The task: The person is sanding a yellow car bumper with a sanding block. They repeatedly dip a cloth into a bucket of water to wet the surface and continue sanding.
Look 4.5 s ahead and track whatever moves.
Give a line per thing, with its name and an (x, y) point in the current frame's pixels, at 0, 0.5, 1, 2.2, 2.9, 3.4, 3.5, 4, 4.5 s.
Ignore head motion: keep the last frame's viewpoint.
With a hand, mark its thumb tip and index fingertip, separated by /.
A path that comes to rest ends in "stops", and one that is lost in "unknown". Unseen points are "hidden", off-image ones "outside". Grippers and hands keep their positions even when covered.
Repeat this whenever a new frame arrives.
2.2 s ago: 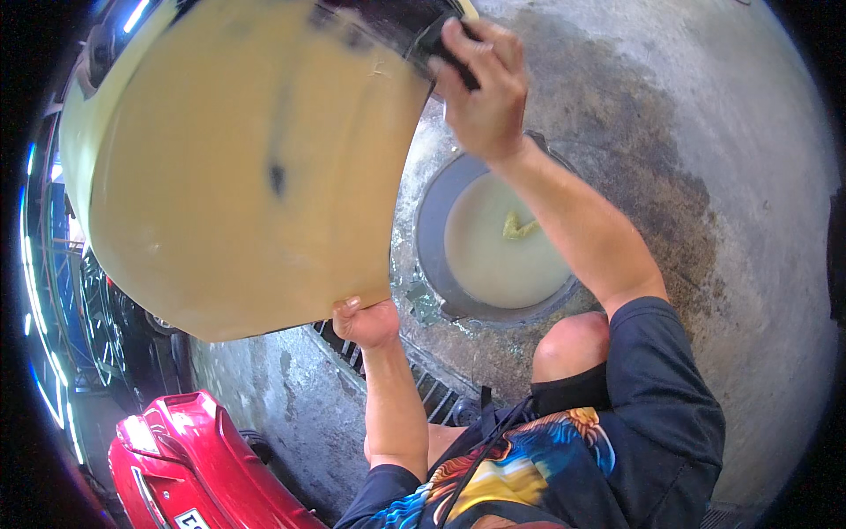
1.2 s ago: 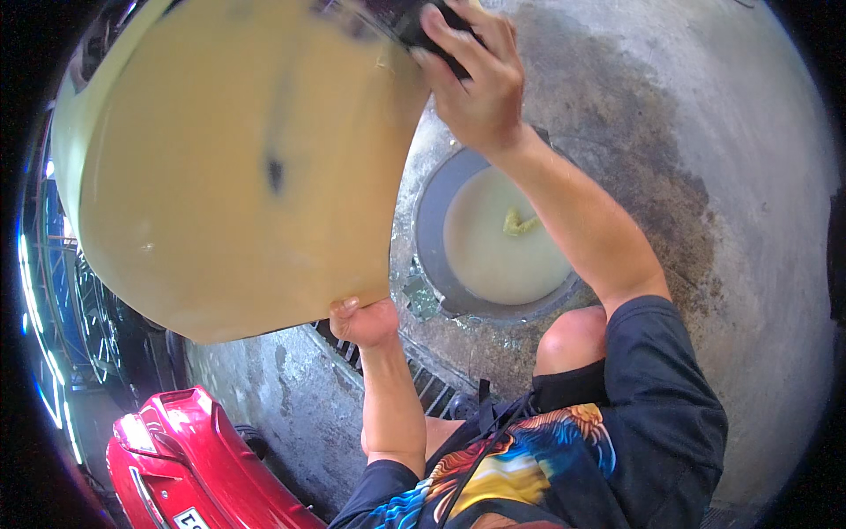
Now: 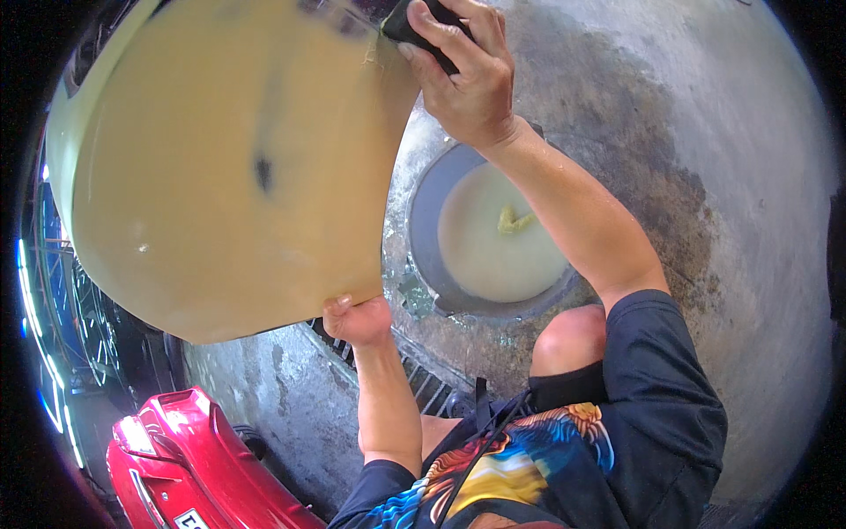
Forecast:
black sanding block: (419, 29) (452, 41) (402, 131) (435, 22) (458, 41) (393, 134) (386, 181) (426, 43) (364, 115)
right hand: (425, 72)/(426, 42) (438, 74)/(446, 40) (395, 127)/(390, 97) (405, 64)/(405, 30) (431, 82)/(431, 53) (405, 134)/(396, 114) (396, 162)/(380, 148) (406, 94)/(401, 66) (373, 134)/(364, 106)

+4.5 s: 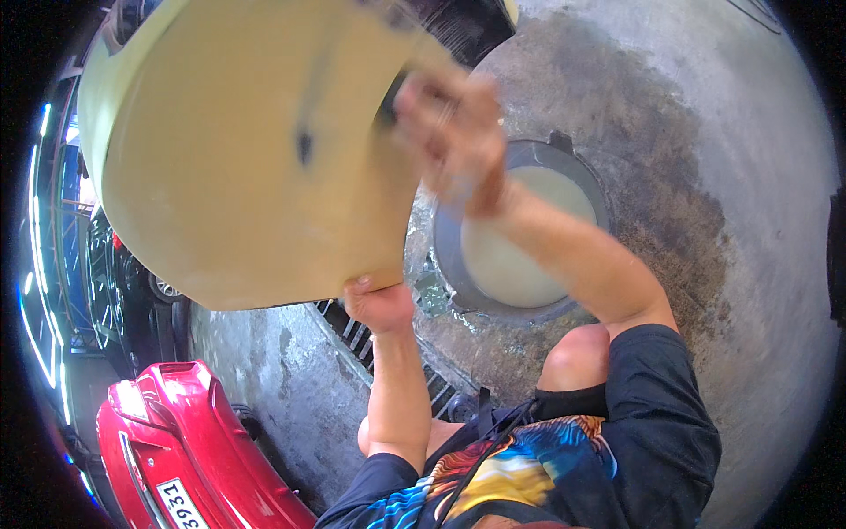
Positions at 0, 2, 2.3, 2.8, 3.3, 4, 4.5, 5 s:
black sanding block: (404, 106) (397, 221) (453, 70) (385, 193) (381, 250) (384, 262) (392, 192) (461, 32)
left hand: (357, 280)/(347, 242) (315, 287)/(326, 240) (313, 301)/(317, 253) (306, 295)/(317, 242) (304, 294)/(317, 242) (302, 297)/(315, 246) (299, 303)/(308, 254) (297, 306)/(305, 258)
right hand: (411, 125)/(405, 97) (409, 176)/(396, 162) (426, 123)/(425, 92) (397, 187)/(381, 171) (389, 244)/(369, 236) (399, 250)/(374, 252) (410, 189)/(388, 178) (442, 82)/(437, 52)

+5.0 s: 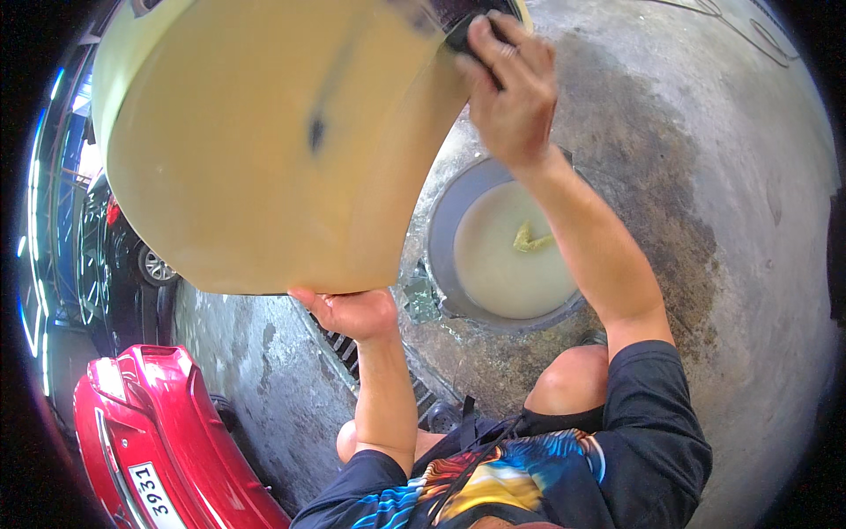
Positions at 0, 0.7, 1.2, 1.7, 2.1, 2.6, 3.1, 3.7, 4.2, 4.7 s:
black sanding block: (477, 42) (498, 41) (496, 80) (475, 38) (470, 34) (485, 71) (456, 28) (495, 62) (462, 31) (501, 87)
right hand: (453, 88)/(453, 59) (475, 74)/(480, 44) (473, 82)/(479, 54) (468, 69)/(471, 40) (463, 66)/(463, 36) (477, 86)/(480, 56) (457, 64)/(462, 34) (466, 74)/(468, 47) (455, 67)/(455, 36) (479, 91)/(482, 63)

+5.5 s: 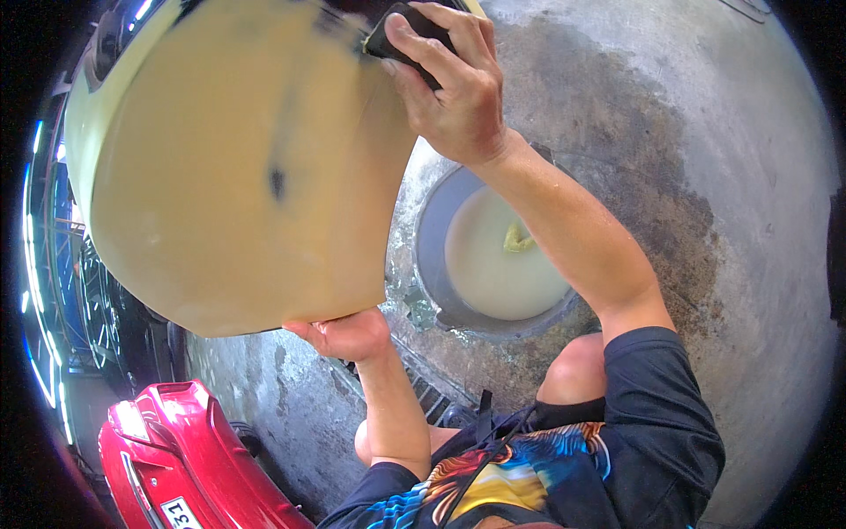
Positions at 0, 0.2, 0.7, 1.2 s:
black sanding block: (407, 42) (446, 74) (508, 215) (513, 205)
left hand: (283, 326)/(288, 276) (287, 326)/(290, 276) (345, 340)/(361, 329) (507, 243)/(499, 226)
right hand: (411, 81)/(405, 47) (414, 79)/(408, 44) (508, 225)/(491, 201) (524, 214)/(515, 197)

